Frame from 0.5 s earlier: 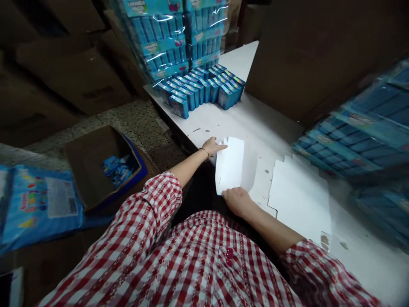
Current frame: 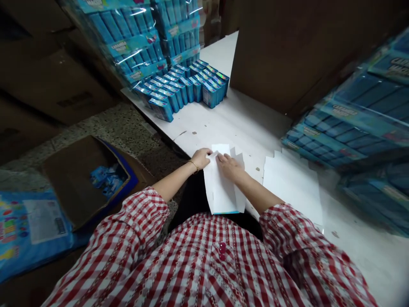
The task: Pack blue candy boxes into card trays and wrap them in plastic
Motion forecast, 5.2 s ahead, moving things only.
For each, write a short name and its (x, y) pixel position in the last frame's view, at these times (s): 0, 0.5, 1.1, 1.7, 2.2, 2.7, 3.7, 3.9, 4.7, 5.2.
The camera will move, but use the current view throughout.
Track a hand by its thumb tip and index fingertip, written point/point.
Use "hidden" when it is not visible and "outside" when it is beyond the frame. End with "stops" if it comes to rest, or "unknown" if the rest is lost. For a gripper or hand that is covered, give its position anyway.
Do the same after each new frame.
blue and white card tray: (224, 182) (230, 191) (230, 194) (227, 188) (220, 183) (223, 194) (226, 172) (224, 162) (227, 159) (228, 160)
left hand: (207, 160)/(213, 155) (226, 163)/(221, 167) (230, 167)/(221, 156) (224, 169)/(216, 155) (223, 171)/(217, 165) unknown
right hand: (223, 163)/(216, 159) (239, 161)/(234, 155) (232, 163)/(232, 155) (228, 165)/(232, 160) unknown

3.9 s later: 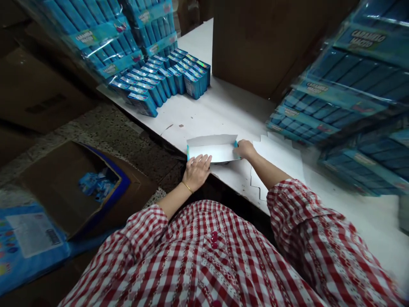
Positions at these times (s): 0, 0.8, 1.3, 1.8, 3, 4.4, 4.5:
blue and white card tray: (213, 150) (215, 147) (215, 148) (217, 154) (208, 136) (206, 129) (206, 129)
blue and white card tray: (280, 162) (280, 162) (280, 162) (280, 162) (280, 162) (262, 180) (261, 181)
left hand: (211, 172)/(212, 157) (209, 160)/(203, 159) (203, 129)/(203, 127) (205, 148)/(205, 145) (198, 134)/(199, 130) (232, 183)/(238, 180) (232, 182)/(238, 180)
right hand: (235, 148)/(238, 147) (221, 162)/(223, 159) (233, 140)/(231, 135) (229, 148)/(227, 143) (253, 171)/(253, 159) (243, 200)/(241, 199) (242, 201)/(240, 198)

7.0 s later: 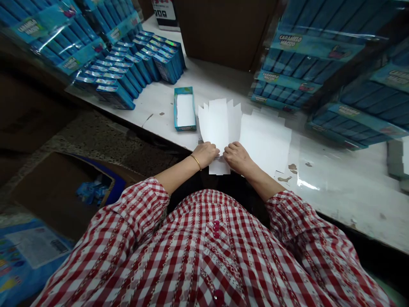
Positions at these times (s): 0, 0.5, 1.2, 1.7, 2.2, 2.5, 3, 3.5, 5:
blue and white card tray: (219, 132) (222, 132) (219, 126) (222, 126) (221, 129) (217, 139) (217, 161) (217, 161) (219, 166)
left hand: (216, 154)/(214, 156) (222, 153)/(218, 155) (217, 149)/(218, 147) (216, 155)/(218, 157) unknown
right hand: (225, 154)/(225, 158) (224, 169)/(220, 155) (229, 149)/(225, 143) (225, 154)/(223, 155) (224, 141)/(222, 136) (211, 158)/(209, 152) (219, 145)/(212, 143) (217, 149)/(209, 146) (229, 138)/(223, 137)

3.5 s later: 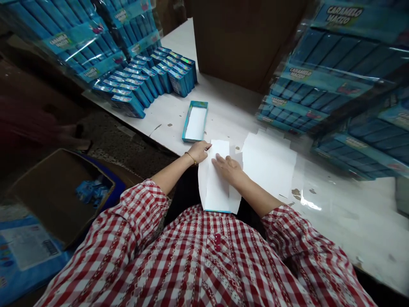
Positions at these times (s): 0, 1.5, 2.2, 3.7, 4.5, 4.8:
blue and white card tray: (219, 177) (221, 183) (219, 182) (214, 160) (215, 152) (213, 153)
left hand: (203, 153)/(212, 149) (219, 153)/(219, 158) (219, 159)/(212, 149) (219, 181)/(221, 167) (210, 166)/(204, 164) (211, 164)/(206, 159)
right hand: (221, 166)/(213, 161) (233, 156)/(228, 154) (226, 157)/(229, 149) (234, 157)/(233, 153) (217, 166)/(223, 166) (221, 154)/(224, 141)

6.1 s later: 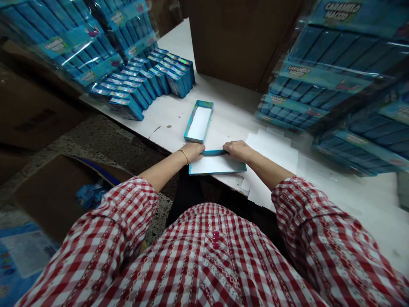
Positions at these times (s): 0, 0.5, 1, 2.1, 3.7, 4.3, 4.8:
blue and white card tray: (217, 163) (217, 159) (206, 155) (174, 136) stops
bunch of blue candy boxes: (133, 101) (133, 101) (133, 101) (133, 101) (165, 102) (180, 116) (179, 120)
single blue candy box: hidden hidden hidden hidden (138, 61) (167, 82) (173, 89)
left hand: (202, 155)/(202, 152) (207, 155)/(206, 148) (193, 155)/(191, 155) (108, 104)/(106, 104) (147, 89)/(148, 81) (164, 101)/(169, 94) (167, 106)/(171, 98)
right hand: (226, 154)/(225, 152) (239, 147)/(240, 145) (237, 133)/(233, 134) (144, 112)/(150, 96) (166, 76)/(168, 73) (191, 95)/(191, 90) (191, 101)/(195, 95)

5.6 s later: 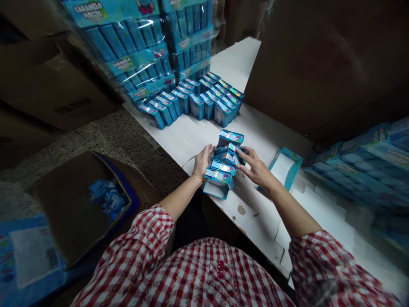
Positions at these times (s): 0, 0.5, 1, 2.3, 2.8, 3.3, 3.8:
bunch of blue candy boxes: (223, 165) (223, 163) (225, 165) (226, 162) (226, 162) (226, 162) (228, 154)
single blue candy box: (231, 138) (231, 138) (234, 134) (268, 145) (221, 181) (222, 180) (222, 177)
left hand: (206, 146)/(212, 145) (205, 145)/(211, 144) (203, 145)/(210, 145) (222, 184)/(227, 168) (208, 186)/(211, 176) (221, 190)/(213, 171) (218, 183)/(214, 173)
right hand: (238, 167)/(235, 150) (236, 142)/(235, 128) (233, 141)/(238, 128) (282, 149)/(285, 133) (228, 191)/(220, 179) (245, 145)/(243, 137) (244, 144)/(234, 146)

